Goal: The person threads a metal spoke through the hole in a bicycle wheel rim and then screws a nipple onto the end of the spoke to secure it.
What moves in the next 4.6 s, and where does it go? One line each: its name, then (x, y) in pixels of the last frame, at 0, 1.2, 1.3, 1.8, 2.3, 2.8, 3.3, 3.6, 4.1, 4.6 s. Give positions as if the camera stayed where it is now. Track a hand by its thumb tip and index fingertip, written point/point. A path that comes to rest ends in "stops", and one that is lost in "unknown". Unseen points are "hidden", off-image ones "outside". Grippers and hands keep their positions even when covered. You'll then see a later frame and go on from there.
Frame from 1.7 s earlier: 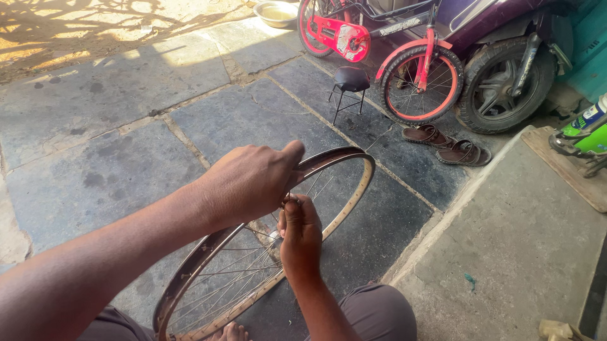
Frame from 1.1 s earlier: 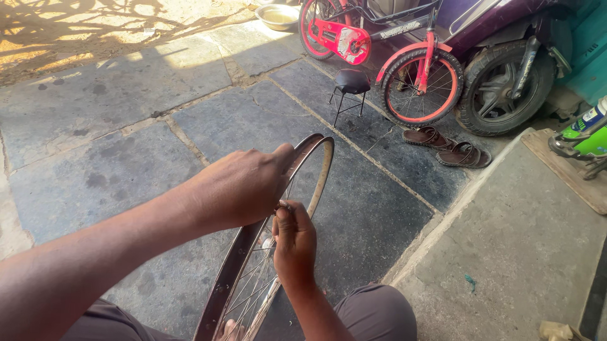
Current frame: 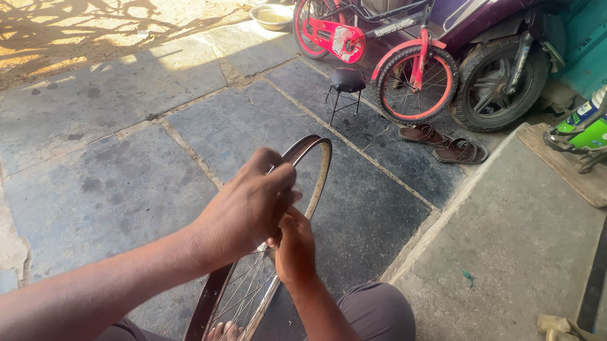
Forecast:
spoked bicycle wheel rim: (258, 258) (257, 237) (270, 237) (269, 241) (256, 242) (252, 233) (253, 228) (253, 229) (251, 228) (248, 226)
round metal spoke wrench: hidden hidden (447, 331) (319, 202) (323, 201) (304, 206) (293, 193) (290, 191) (284, 187) (289, 192)
left hand: (301, 192)/(284, 189) (297, 182)/(297, 143) (307, 191)/(313, 147) (267, 210)/(283, 174) (280, 171)/(261, 180) (292, 150)/(292, 157) (286, 155)/(286, 154) (282, 153)/(281, 153) (279, 153)/(277, 151) (276, 150)/(274, 150)
right hand: (279, 210)/(270, 214) outside (447, 328)/(452, 329) (327, 201)/(312, 199) (321, 202)/(316, 199) (293, 217)/(303, 208) (282, 198)/(293, 190) (278, 198)/(290, 191) (273, 195)/(284, 185) (278, 201)/(287, 194)

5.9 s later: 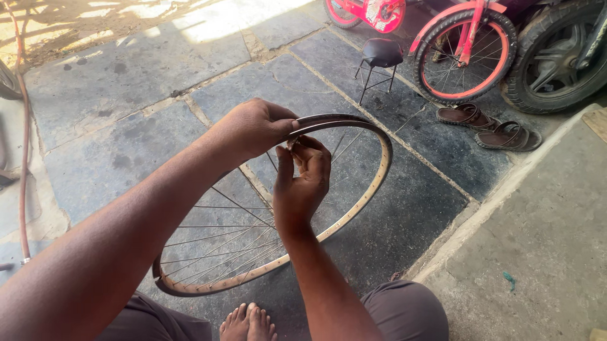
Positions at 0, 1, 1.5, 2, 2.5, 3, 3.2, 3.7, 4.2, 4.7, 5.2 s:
spoked bicycle wheel rim: (271, 205) (266, 208) (267, 209) (267, 214) (273, 215) (273, 218) (274, 217) (270, 219) stops
round metal spoke wrench: (293, 143) (286, 147) (288, 151) (290, 155) (298, 154) (304, 159) (296, 160) (298, 156) (298, 159) stops
left hand: (296, 125)/(296, 127) (290, 126)/(295, 124) (290, 130)/(293, 129) (288, 135)/(288, 135) (291, 140)/(300, 130) (295, 143)/(306, 131) (295, 142)/(301, 133) (291, 140)/(299, 134) (293, 145)/(300, 134) stops
right hand: (284, 149)/(294, 144) (275, 152)/(294, 144) (301, 151)/(296, 153) (292, 154)/(280, 155) (304, 153)/(302, 148) (321, 147)/(317, 149) (294, 163)/(307, 149) (292, 163)/(306, 147) (290, 171)/(305, 152) (299, 173)/(308, 157) (291, 168)/(306, 158)

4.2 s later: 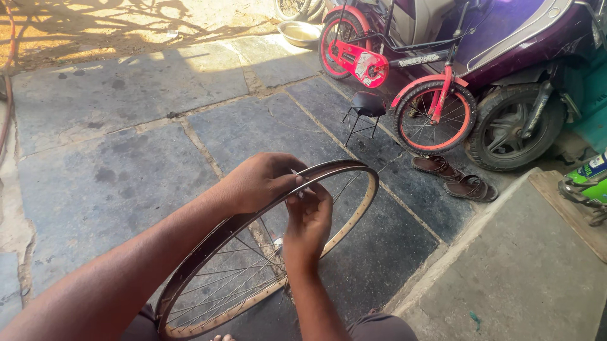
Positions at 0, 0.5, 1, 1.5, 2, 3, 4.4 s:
round metal spoke wrench: (300, 193) (302, 198) (304, 196) (309, 197) (313, 197) (311, 200) (313, 210)
left hand: (298, 181)/(302, 172) (300, 184)/(304, 175) (298, 184)/(303, 175) (301, 186)/(307, 173) (305, 185)/(311, 173) (313, 187)/(323, 171) (323, 182)/(308, 185)
right hand: (293, 204)/(306, 187) (301, 206)/(308, 192) (296, 201)/(308, 193) (306, 202)/(307, 191) (319, 196)/(309, 190) (323, 186)/(317, 185) (309, 208)/(298, 208)

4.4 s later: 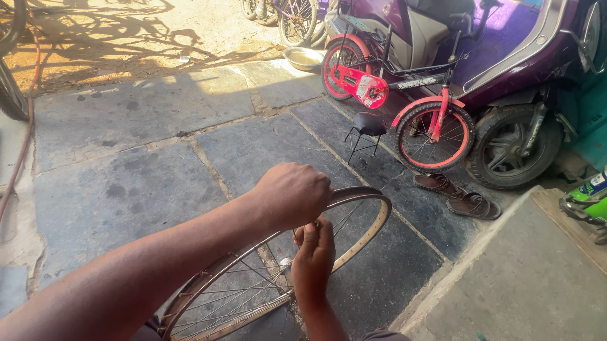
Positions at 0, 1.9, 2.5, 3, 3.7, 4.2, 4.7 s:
spoked bicycle wheel rim: (275, 269) (274, 257) (274, 261) (274, 252) stops
round metal spoke wrench: (314, 224) hidden (326, 230) (310, 215) (301, 193) stops
left hand: (324, 197)/(310, 200) (317, 190)/(327, 165) (310, 184)/(310, 190) (301, 183)/(299, 179) (298, 180)/(298, 178) stops

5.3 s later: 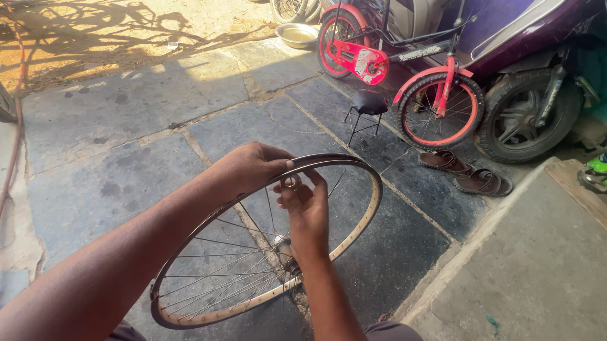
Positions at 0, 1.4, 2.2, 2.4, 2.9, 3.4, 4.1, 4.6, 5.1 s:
round metal spoke wrench: (291, 182) (295, 188) (318, 182) (295, 212) (286, 210) (283, 213) stops
left hand: (290, 165)/(294, 165) (289, 167)/(297, 165) (289, 177)/(303, 171) (289, 178)/(301, 175) (299, 178)/(271, 184) (288, 175)/(264, 186) (289, 178)/(269, 183) (283, 179)/(276, 171) (282, 176)/(280, 164)
right hand: (286, 185)/(296, 173) (304, 179)/(295, 178) (313, 183)/(305, 185) (303, 207)/(293, 210) (292, 208)/(282, 212) (289, 210)/(279, 214) (285, 211)/(276, 216) stops

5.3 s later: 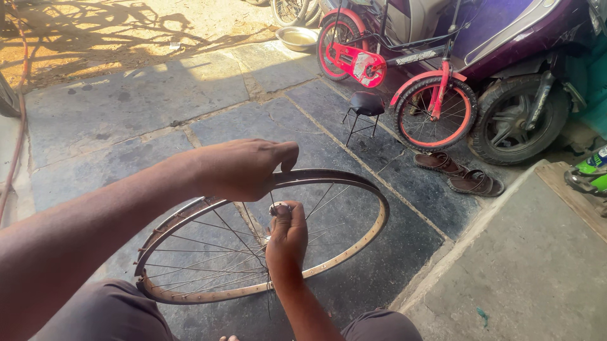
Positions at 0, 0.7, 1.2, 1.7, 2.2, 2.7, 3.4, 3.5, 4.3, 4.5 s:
spoked bicycle wheel rim: (263, 237) (261, 236) (261, 236) (282, 240) (255, 231) (261, 226) (239, 232) (244, 228) (237, 249) (231, 239)
round metal spoke wrench: (278, 208) (277, 208) (277, 207) (317, 205) (365, 221) (403, 262) hidden hidden (322, 287) (266, 226)
left hand: (282, 175)/(284, 165) (285, 168)/(277, 164) (303, 184)/(295, 178) (296, 174)/(290, 180) (286, 150)/(288, 165) (275, 156)/(277, 165) (232, 154)/(230, 169) (240, 156)/(242, 169) (253, 174)/(253, 187) (243, 169)/(247, 175)
right hand: (282, 205)/(273, 210) (280, 205)/(271, 211) (277, 209)/(277, 210) (319, 202)/(310, 207) (370, 219)/(369, 211) (407, 261)/(400, 253) (376, 313)/(377, 309) (393, 306)/(395, 302) (329, 284)/(325, 281) (265, 236)/(270, 224)

